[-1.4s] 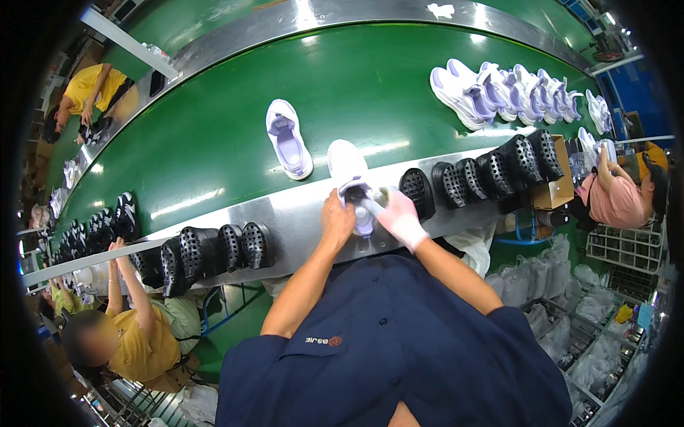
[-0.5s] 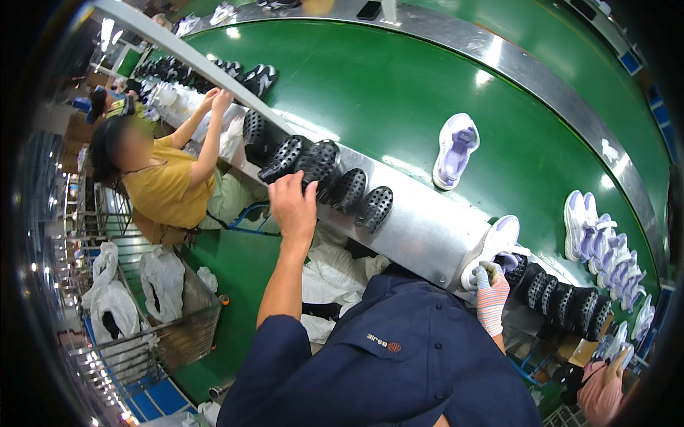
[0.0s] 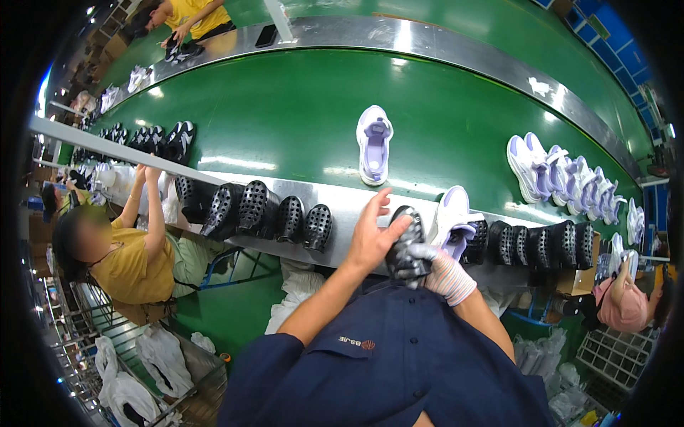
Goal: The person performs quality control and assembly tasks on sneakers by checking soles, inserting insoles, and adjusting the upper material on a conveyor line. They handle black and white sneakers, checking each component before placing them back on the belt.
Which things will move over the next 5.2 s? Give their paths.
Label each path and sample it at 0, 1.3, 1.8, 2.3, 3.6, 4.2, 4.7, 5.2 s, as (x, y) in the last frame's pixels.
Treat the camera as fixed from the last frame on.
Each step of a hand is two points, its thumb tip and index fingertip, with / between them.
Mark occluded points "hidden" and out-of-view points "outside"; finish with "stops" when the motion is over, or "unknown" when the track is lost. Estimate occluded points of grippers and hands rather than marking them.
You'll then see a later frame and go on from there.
white and lavender sneaker: (374, 145) (392, 210) (394, 214) (398, 221) (401, 220) (402, 222) (397, 230) (391, 255)
black perforated shoe insert: (406, 243) (411, 247) (406, 227) (410, 229) hidden hidden hidden hidden
left hand: (408, 224)/(400, 205) (391, 223)/(382, 219) (407, 219)/(408, 211) (399, 227)/(397, 199) (385, 240)/(395, 228) (395, 252)/(397, 248) (382, 259)/(367, 241) (358, 265)/(358, 232)
right hand: (412, 246)/(398, 249) (423, 249)/(438, 251) (413, 238)/(416, 232) (416, 244)/(422, 235) (409, 237)/(406, 223) (427, 223)/(431, 219) (416, 240)/(414, 232) (400, 256)/(398, 247)

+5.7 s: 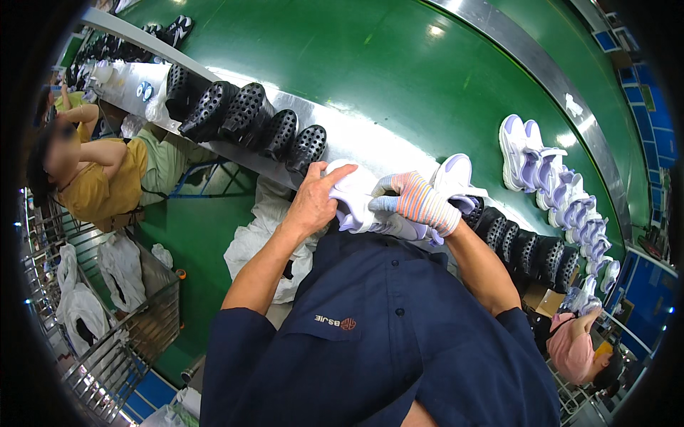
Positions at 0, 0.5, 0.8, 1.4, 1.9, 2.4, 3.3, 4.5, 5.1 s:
white and lavender sneaker: (452, 187) (452, 187) (452, 187) (452, 187) (452, 201) (460, 201) (449, 193) (439, 189) (438, 188)
white and lavender sneaker: (374, 206) (373, 206) (371, 210) (363, 168) (365, 163) stops
left hand: (327, 197)/(351, 166) (327, 195)/(354, 166) (328, 197)/(352, 169) (334, 195)/(325, 175) (419, 201)/(418, 192) (419, 203)/(427, 192) (418, 214)/(406, 206) (408, 195)/(400, 206) (411, 200)/(402, 206)
right hand: (373, 206)/(372, 202) (370, 205)/(372, 202) (363, 208)/(373, 201) (445, 240)/(454, 235) (429, 215)/(448, 211) (431, 214)/(445, 211) (406, 212)/(409, 214) (426, 200)/(420, 203) (420, 206)/(419, 209)

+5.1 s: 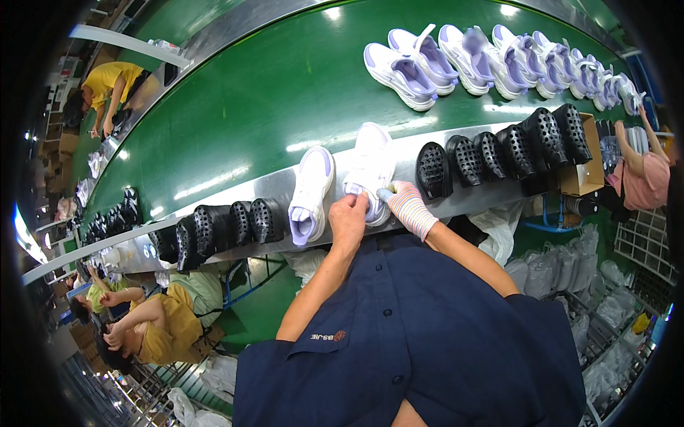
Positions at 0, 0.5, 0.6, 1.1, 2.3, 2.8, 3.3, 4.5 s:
white and lavender sneaker: (370, 173) (376, 171) (374, 170) (371, 169) (373, 172) (373, 171) (373, 168) (247, 129)
white and lavender sneaker: (311, 195) (311, 195) (311, 195) (311, 195) (322, 193) (332, 181) (338, 178) (220, 146)
white and lavender sneaker: (400, 77) (400, 77) (400, 77) (400, 77) (400, 77) (400, 77) (400, 77) (370, 76)
white and lavender sneaker: (423, 61) (423, 61) (423, 61) (423, 61) (423, 61) (423, 61) (423, 61) (398, 62)
left hand: (366, 196)/(365, 205) (365, 193)/(362, 188) (365, 194)/(362, 189) (371, 195)/(365, 185) (349, 233)/(349, 222) (349, 232)/(359, 213) (363, 219)/(368, 210) (405, 113)/(409, 85)
right hand: (382, 193)/(386, 193) (385, 197)/(398, 191) (386, 196)/(397, 191) (384, 197)/(397, 195) (383, 198)/(387, 183) (383, 198)/(386, 181) (374, 203)/(366, 190) (445, 222)/(445, 216)

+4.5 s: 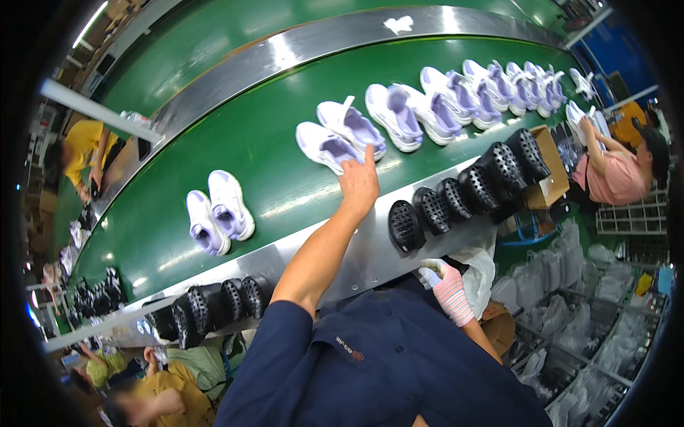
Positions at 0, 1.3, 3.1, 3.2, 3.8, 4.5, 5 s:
white and lavender sneaker: (329, 148) (292, 253) (292, 253) (292, 253) (301, 249) (303, 238) (303, 238)
white and lavender sneaker: (353, 129) (329, 239) (341, 231) (339, 231) (346, 230) stops
black perforated shoe insert: (405, 225) (404, 219) (348, 239) (345, 236) (350, 236) hidden hidden
black perforated shoe insert: (200, 310) (200, 310) (200, 310) (200, 310) (200, 310) (197, 305) (332, 303)
left hand: (367, 176)/(366, 149) (414, 229)/(410, 234) (339, 251)/(318, 214) (337, 250)/(314, 217) (334, 283)/(323, 278) (214, 320)/(194, 323) (318, 277)/(318, 269)
right hand: (422, 270)/(421, 264) (408, 250)/(422, 231) (352, 255)/(362, 236) (351, 249)/(364, 238) (360, 245)/(366, 237) (331, 277)/(338, 266) (328, 300)/(331, 297)

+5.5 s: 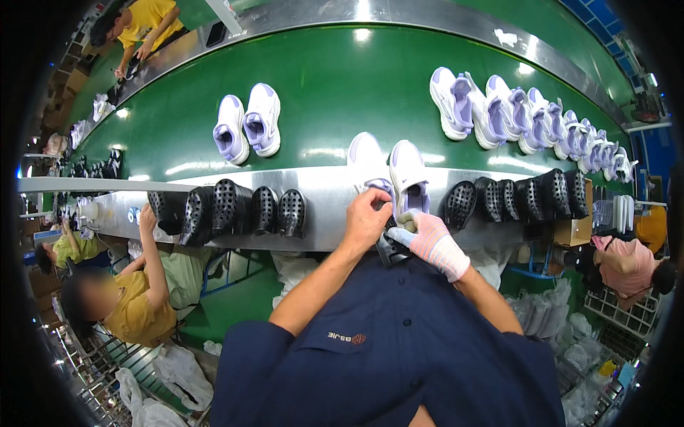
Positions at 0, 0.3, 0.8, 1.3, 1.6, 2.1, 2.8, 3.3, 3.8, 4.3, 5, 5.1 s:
white and lavender sneaker: (369, 171) (369, 171) (369, 171) (369, 171) (369, 171) (369, 171) (375, 176) (374, 176) (371, 183) (376, 183) (365, 186) (367, 185)
black perforated shoe insert: (391, 237) (384, 220) (394, 228) (398, 226) (396, 227) (394, 230) (397, 208) (386, 203) (376, 198) hidden hidden hidden
left hand: (388, 206)/(385, 199) (366, 191)/(364, 187) (370, 190)/(386, 202) (359, 183)/(388, 191) (353, 185)/(386, 195) (353, 182)/(387, 195) (373, 188)/(365, 177) (372, 188)/(371, 183) (371, 206)/(360, 185) (357, 201)/(362, 184) (358, 207)/(357, 198) (362, 210)/(359, 201)
right hand: (390, 229)/(404, 225) (385, 241)/(415, 237) (418, 230)/(406, 242) (427, 235)/(391, 248) (426, 234)/(388, 255) (420, 245)/(394, 232) (407, 220)/(424, 220) (383, 208)/(385, 202) (387, 210)/(397, 206) (388, 205)/(392, 203) (375, 210)/(387, 208) (372, 213)/(386, 210)

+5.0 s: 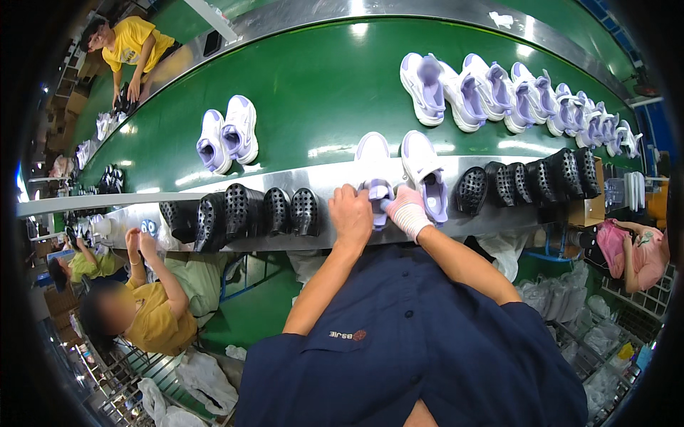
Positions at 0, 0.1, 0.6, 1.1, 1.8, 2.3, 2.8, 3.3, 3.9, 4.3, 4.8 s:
white and lavender sneaker: (373, 178) (374, 178) (376, 178) (360, 158) (280, 108) stops
white and lavender sneaker: (424, 176) (424, 176) (425, 177) (397, 163) (314, 107) stops
white and lavender sneaker: (422, 90) (422, 90) (422, 90) (422, 90) (428, 84) (411, 102) (382, 171) stops
white and lavender sneaker: (462, 97) (462, 97) (462, 97) (462, 97) (464, 96) (449, 117) (424, 176) (424, 176) (424, 176) (424, 176) (433, 173)
black perforated shoe insert: (471, 190) (471, 190) (471, 190) (471, 190) (471, 190) (471, 190) (473, 192) (477, 186) (470, 203) (449, 225) (437, 188)
left hand: (367, 200)/(365, 191) (371, 203)/(367, 194) (415, 239)/(420, 202) (393, 199)/(389, 188) (452, 128)/(455, 106) (434, 149)/(429, 139) (475, 213)/(466, 201) (472, 193)/(467, 197) (457, 219)/(458, 225) (420, 192)/(414, 179) (428, 182)/(429, 156)
right hand: (384, 202)/(396, 199) (382, 205)/(396, 202) (437, 203)/(445, 200) (439, 207)/(438, 198) (481, 240)/(477, 235) (467, 225)/(485, 219) (460, 219)/(485, 206) (463, 214)/(483, 202) (466, 222)/(467, 216) (449, 240)/(458, 237) (445, 208)/(449, 195)

